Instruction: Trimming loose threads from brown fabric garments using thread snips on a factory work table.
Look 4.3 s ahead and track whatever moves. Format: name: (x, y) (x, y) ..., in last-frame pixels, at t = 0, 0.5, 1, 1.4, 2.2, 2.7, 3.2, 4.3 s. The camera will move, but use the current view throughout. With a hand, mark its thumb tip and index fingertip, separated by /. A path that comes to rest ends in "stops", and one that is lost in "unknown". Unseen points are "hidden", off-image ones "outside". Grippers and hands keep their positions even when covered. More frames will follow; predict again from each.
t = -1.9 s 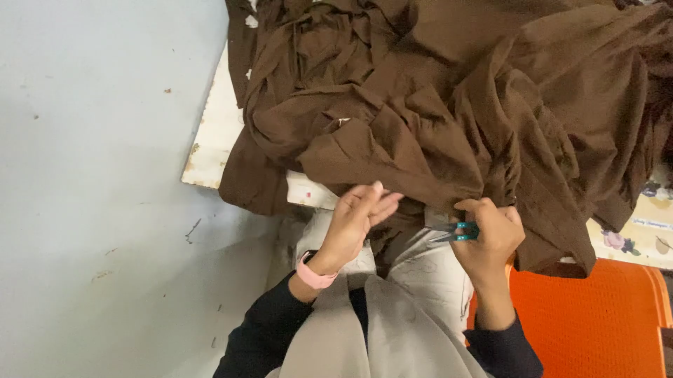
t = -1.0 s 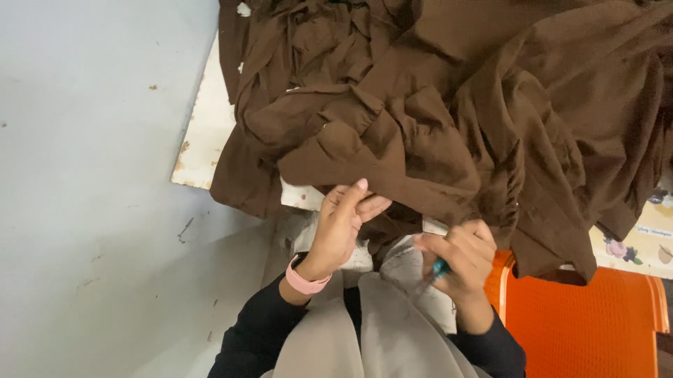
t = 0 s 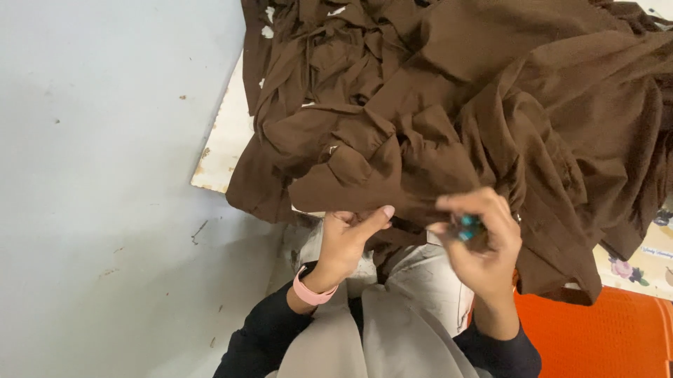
teal thread snips: (466, 227) (425, 208) (414, 222) (431, 210) (419, 206) (431, 177) (397, 196) (551, 265)
brown garment with white flowers: (500, 136) (494, 135) (492, 133) (493, 135) (485, 135) (489, 137) (485, 138) (482, 138)
left hand: (388, 213)/(384, 198) (391, 211)/(387, 195) (393, 214)/(389, 192) (376, 210)/(373, 190) (381, 215)/(382, 211) (376, 222)/(377, 207) (381, 221)/(379, 199) (338, 190)/(315, 223)
right hand: (432, 219)/(440, 208) (409, 207)/(420, 201) (397, 202)/(400, 202) (408, 220)/(427, 204) (388, 193)/(391, 181) (409, 163)/(413, 167) (383, 198)/(390, 189) (538, 242)/(534, 240)

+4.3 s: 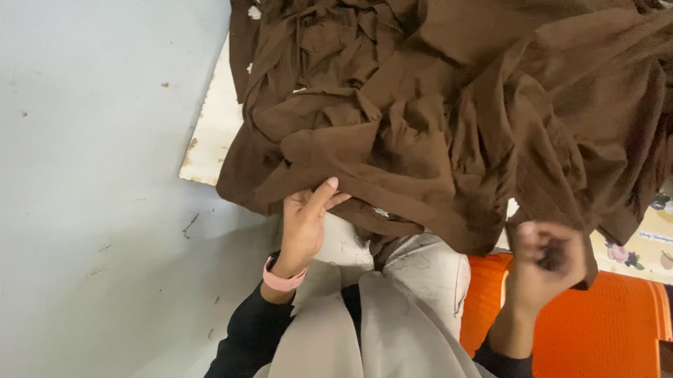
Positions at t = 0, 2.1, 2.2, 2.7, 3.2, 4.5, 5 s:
teal thread snips: (551, 255) hidden outside (562, 200) (482, 238) (446, 248) (422, 237)
brown garment with white flowers: (484, 126) (572, 151) (564, 136) (544, 136) (530, 145) (508, 150) (505, 150)
left hand: (333, 182)/(311, 216) (409, 86)/(417, 65) (400, 83)/(394, 35) (473, 214)/(449, 184) (422, 216)/(407, 209) (419, 242)/(406, 234) (413, 252)/(405, 252)
right hand: (538, 232)/(533, 230) outside outside (541, 201)/(569, 178) (457, 238)/(482, 227) (437, 245)/(456, 247) (419, 239)/(437, 243)

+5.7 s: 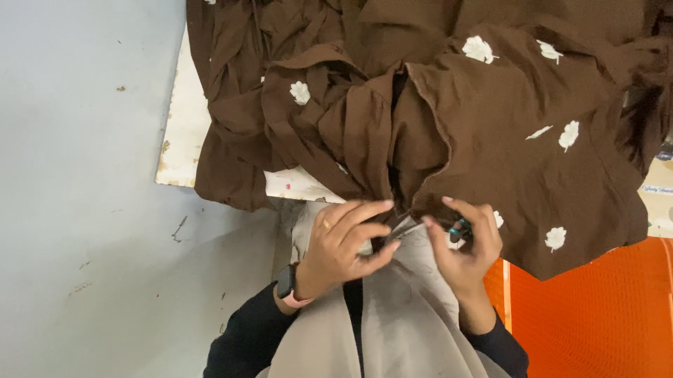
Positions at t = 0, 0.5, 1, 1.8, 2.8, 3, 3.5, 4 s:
teal thread snips: (455, 231) (449, 234) (489, 235) (456, 190) (526, 183) (528, 175) (521, 215) (479, 191)
brown garment with white flowers: (484, 121) (493, 119) (498, 112) (500, 103) (510, 104) (525, 99) (533, 90) (529, 90)
left hand: (399, 242)/(390, 232) (419, 207)/(398, 159) (414, 182)/(387, 131) (422, 181)/(387, 122) (449, 217)/(416, 191) (455, 190)/(416, 190) (460, 187)/(429, 186) (456, 190)/(420, 192)
right hand: (426, 214)/(445, 200) (430, 201)/(430, 201) (447, 242)/(466, 213) (460, 186)/(465, 181) (494, 164)/(489, 171) (510, 150)/(502, 156) (509, 179)/(491, 184) (485, 188)/(497, 181)

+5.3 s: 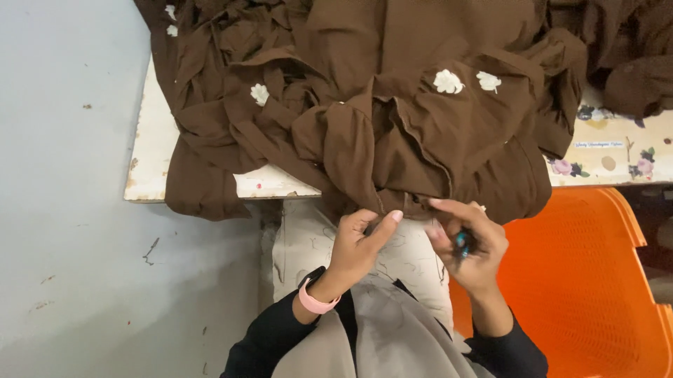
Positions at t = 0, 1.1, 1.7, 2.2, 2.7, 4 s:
teal thread snips: (462, 244) (432, 215) (436, 220) (454, 224) (448, 194) (450, 179)
brown garment with white flowers: (436, 100) (436, 89) (434, 95) (431, 95) (431, 100) (412, 104)
left hand: (392, 219)/(394, 229) (397, 211)/(362, 232) (392, 215)/(355, 235) (399, 227)/(377, 251) (390, 254)/(397, 250) (388, 167)/(364, 142)
right hand: (427, 226)/(436, 208) (435, 214)/(439, 207) (432, 222)/(437, 215) (446, 227)/(457, 219) (440, 184)/(442, 174) (423, 173)/(430, 159)

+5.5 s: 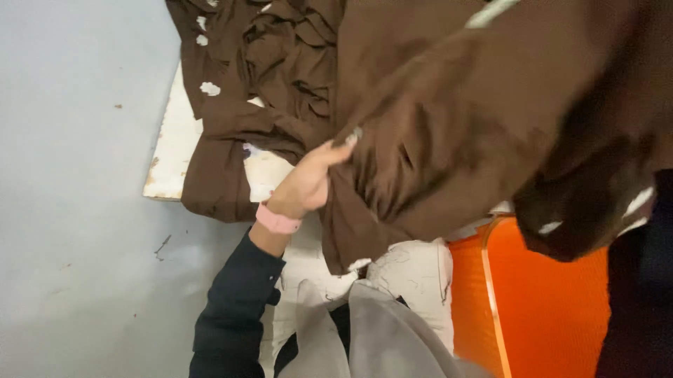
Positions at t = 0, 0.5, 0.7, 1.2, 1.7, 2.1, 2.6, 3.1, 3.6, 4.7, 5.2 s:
teal thread snips: hidden (427, 207) (413, 213) (428, 195) (461, 243) (504, 183) (555, 114) (535, 115) (534, 117) (380, 199) (503, 212)
brown garment with white flowers: (484, 121) (455, 106) (455, 106) (449, 116) (440, 120) (439, 117) (447, 121) (443, 125) (441, 125) (446, 126) (440, 129)
left hand: (354, 145)/(368, 134) (344, 187)/(297, 140) (326, 212)/(297, 188) (245, 178)/(268, 160) (223, 173)/(186, 162) (352, 187)/(374, 181) (310, 222)/(376, 210) (356, 221)/(383, 212) (336, 181)/(348, 180) (351, 196)/(355, 198) (236, 264)/(239, 268)

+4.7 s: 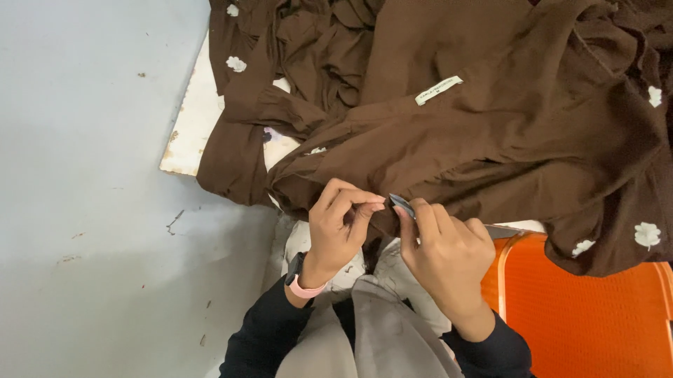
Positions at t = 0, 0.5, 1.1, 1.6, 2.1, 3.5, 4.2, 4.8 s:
teal thread snips: (404, 206) (535, 234) (520, 261) (560, 372) (449, 290) (484, 172) (417, 221) (404, 217)
left hand: (373, 200)/(377, 202) (246, 249)/(248, 253) (303, 272)/(306, 268) (492, 343)/(509, 337) (242, 266)/(252, 259) (381, 210)/(369, 179) (376, 183)/(384, 166) (366, 208)/(363, 181)
right hand: (403, 205)/(419, 208) (508, 212)/(520, 218) (502, 251)/(499, 250) (529, 352)/(529, 358) (427, 284)/(426, 283) (462, 164)/(489, 145) (401, 217)/(429, 212) (393, 209)/(419, 207)

